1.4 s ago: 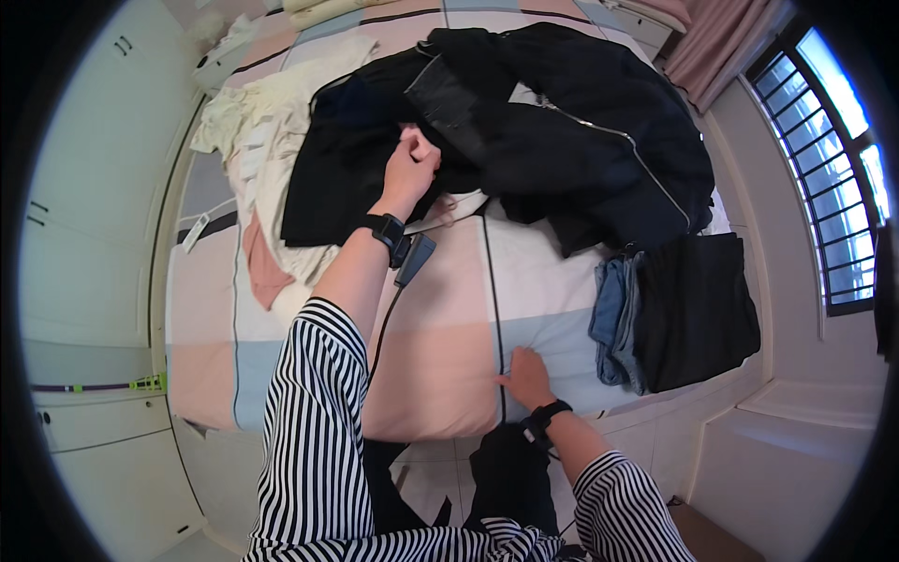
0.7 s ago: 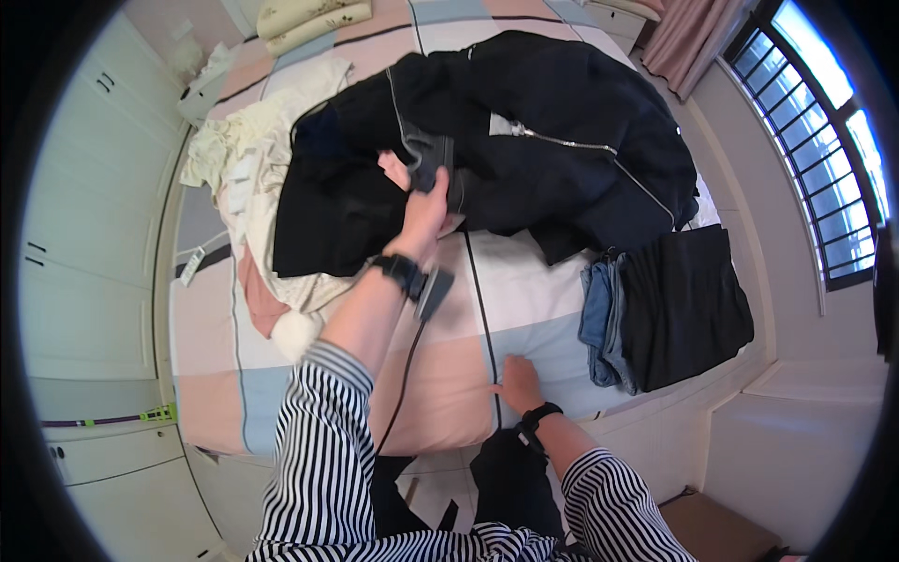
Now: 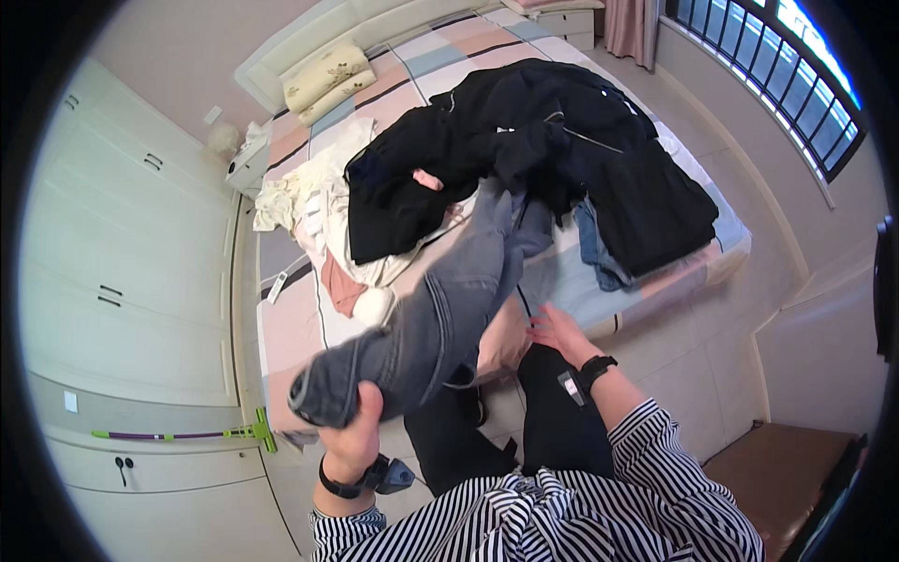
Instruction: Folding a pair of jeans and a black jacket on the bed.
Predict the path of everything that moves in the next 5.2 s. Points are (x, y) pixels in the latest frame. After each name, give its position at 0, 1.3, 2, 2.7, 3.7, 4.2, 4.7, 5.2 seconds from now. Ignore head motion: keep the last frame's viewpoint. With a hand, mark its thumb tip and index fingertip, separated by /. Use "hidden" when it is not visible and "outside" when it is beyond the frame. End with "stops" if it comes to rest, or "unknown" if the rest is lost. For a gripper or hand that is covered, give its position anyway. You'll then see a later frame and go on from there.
dark gray jeans: (438, 312) (488, 452) (482, 504) (499, 494) (536, 454) (491, 502) (487, 505) (488, 516)
left hand: (362, 377)/(347, 341) (506, 560)/(510, 538) outside/(572, 561) (485, 550)/(483, 546) (540, 556)/(545, 543) (501, 533)/(500, 521) (495, 530)/(489, 508) (501, 534)/(500, 517)
right hand: (541, 311)/(533, 319) (551, 419)/(546, 410) (518, 542)/(504, 511) (616, 462)/(616, 439) (616, 415)/(615, 395) (561, 523)/(538, 505) (564, 528)/(541, 521) (529, 555)/(520, 536)

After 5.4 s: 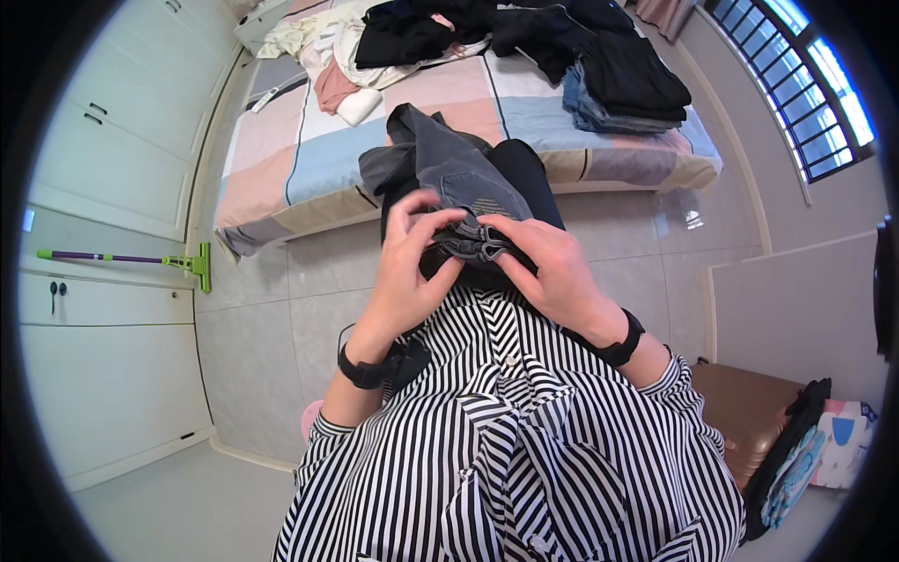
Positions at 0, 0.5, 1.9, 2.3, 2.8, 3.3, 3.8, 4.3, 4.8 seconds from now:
dark gray jeans: (452, 174) (449, 178) (502, 187) (490, 217) (491, 200) (500, 132) (417, 128) (476, 139) (479, 193)
left hand: (458, 252)/(457, 212) (481, 271)/(482, 224) (374, 156)/(370, 139) (401, 261)/(397, 238) (445, 179)/(452, 159) (367, 78)/(377, 67) (304, 156)/(312, 133) (369, 148)/(375, 132) (432, 242)/(436, 231)
right hand: (500, 256)/(488, 217) (504, 265)/(505, 224) (649, 217)/(679, 178) (646, 224)/(657, 194) (646, 255)/(661, 229) (624, 141)/(641, 112) (581, 145)/(574, 119) (622, 139)/(617, 116) (601, 257)/(596, 239)

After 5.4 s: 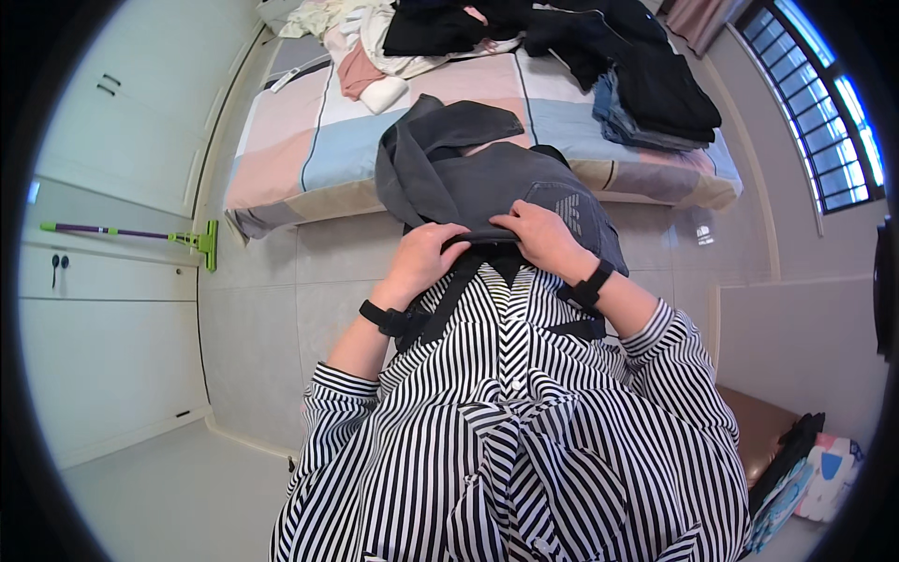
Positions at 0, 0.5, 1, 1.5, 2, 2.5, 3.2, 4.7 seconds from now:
dark gray jeans: (478, 183) (466, 207) (455, 221) (465, 203) (494, 204) (509, 210) (489, 211) (475, 218)
left hand: (463, 240)/(465, 224) (389, 212)/(378, 197) (344, 274)/(350, 277) (346, 242)/(355, 251) (387, 228)/(385, 254) (437, 137)/(445, 145) (346, 175)/(341, 166) (327, 230)/(334, 231)
right hand: (519, 237)/(499, 219) (543, 268)/(512, 251) (546, 262)/(513, 244) (587, 225)/(560, 196) (614, 224)/(602, 198) (608, 247)/(594, 221) (597, 257)/(580, 223) (586, 263)/(559, 235)

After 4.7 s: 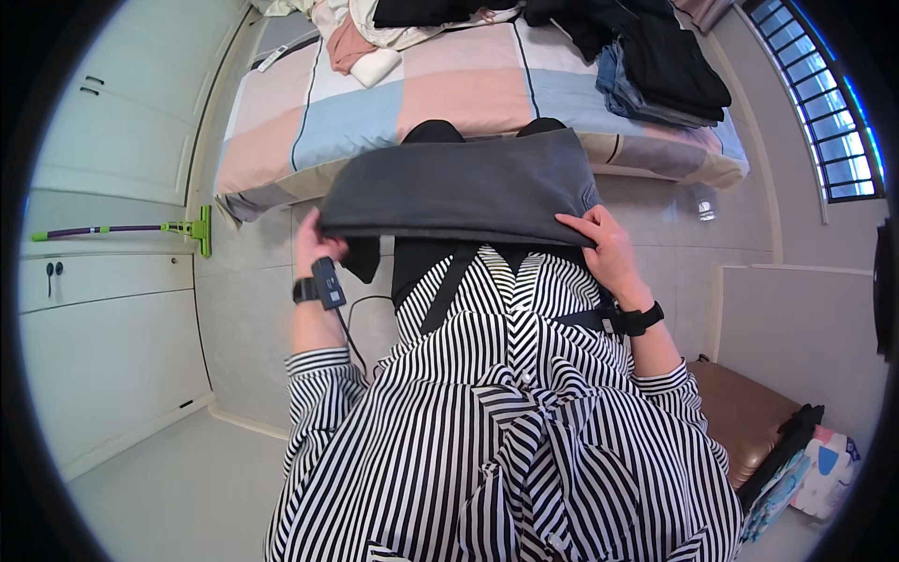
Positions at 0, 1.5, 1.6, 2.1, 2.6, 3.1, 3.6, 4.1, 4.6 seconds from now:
dark gray jeans: (478, 191) (525, 187) (530, 190) (509, 188) (531, 184) (440, 149) (414, 197) (512, 174) (492, 188)
left hand: (324, 203)/(331, 203) (356, 205)/(362, 200) (347, 206)/(349, 201) (335, 205)/(333, 201) (332, 197)/(335, 199) (164, 205)/(170, 192) (136, 204)/(143, 183) (499, 83)/(493, 73) (562, 229)/(569, 215)
right hand: (592, 241)/(565, 211) (707, 239)/(704, 205) (709, 242)/(706, 208) (709, 234)/(705, 202) (707, 223)/(702, 191) (608, 193)/(581, 169) (499, 229)/(487, 205) (558, 161)/(528, 151) (589, 176)/(574, 181)

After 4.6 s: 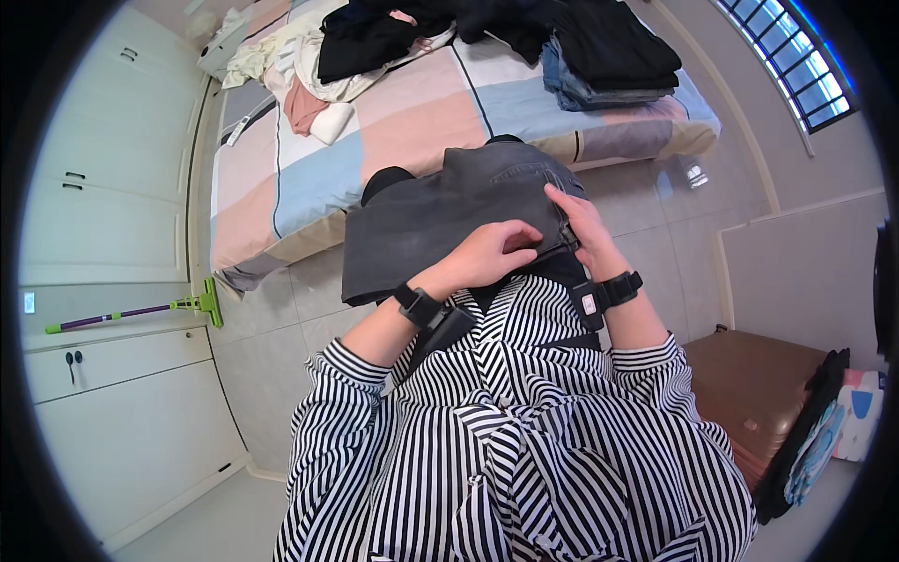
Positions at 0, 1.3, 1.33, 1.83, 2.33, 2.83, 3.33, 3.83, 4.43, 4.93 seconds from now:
dark gray jeans: (457, 222) (456, 199) (457, 202) (450, 215) (456, 221) (456, 220) (447, 217) (443, 219) (476, 232) (478, 237)
left hand: (530, 248)/(536, 231) (358, 231)/(350, 219) (356, 234)/(348, 223) (368, 259)/(359, 246) (371, 269)/(365, 253) (369, 284)/(367, 270) (313, 272)/(326, 278) (355, 267)/(354, 265) (376, 281)/(381, 285) (367, 277)/(375, 287)
right hand: (550, 185)/(538, 193) (590, 139)/(578, 128) (584, 144)/(572, 133) (556, 164)/(552, 150) (558, 177)/(563, 161) (556, 180)/(562, 167) (542, 180)/(553, 184) (561, 176)/(560, 178) (586, 212)/(581, 214) (585, 220)/(581, 220)

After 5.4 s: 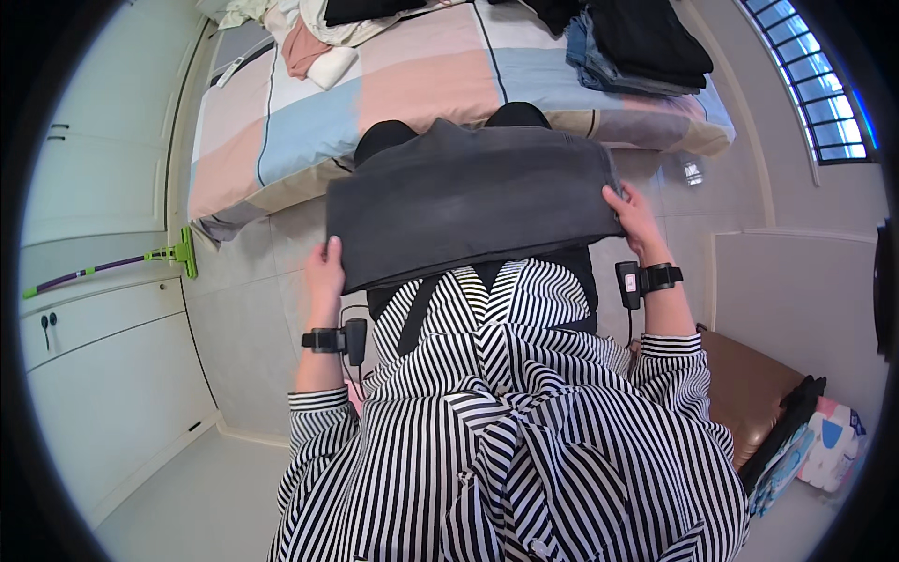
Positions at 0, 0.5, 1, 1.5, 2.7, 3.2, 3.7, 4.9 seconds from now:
dark gray jeans: (475, 202) (465, 212) (462, 212) (464, 218) (460, 218) (468, 220) (465, 221) (494, 214)
left hand: (334, 233)/(337, 240) (346, 177)/(346, 174) (350, 180)/(344, 190) (348, 180)/(351, 203) (341, 199)/(336, 206) (356, 171)/(352, 186) (349, 178)/(351, 190) (453, 119)/(443, 130)
right hand: (600, 182)/(602, 177) (515, 113)/(524, 104) (471, 121)/(484, 127) (453, 119)/(477, 127) (460, 166)/(475, 163) (439, 124)/(465, 120) (459, 102)/(478, 120) (536, 113)/(557, 135)

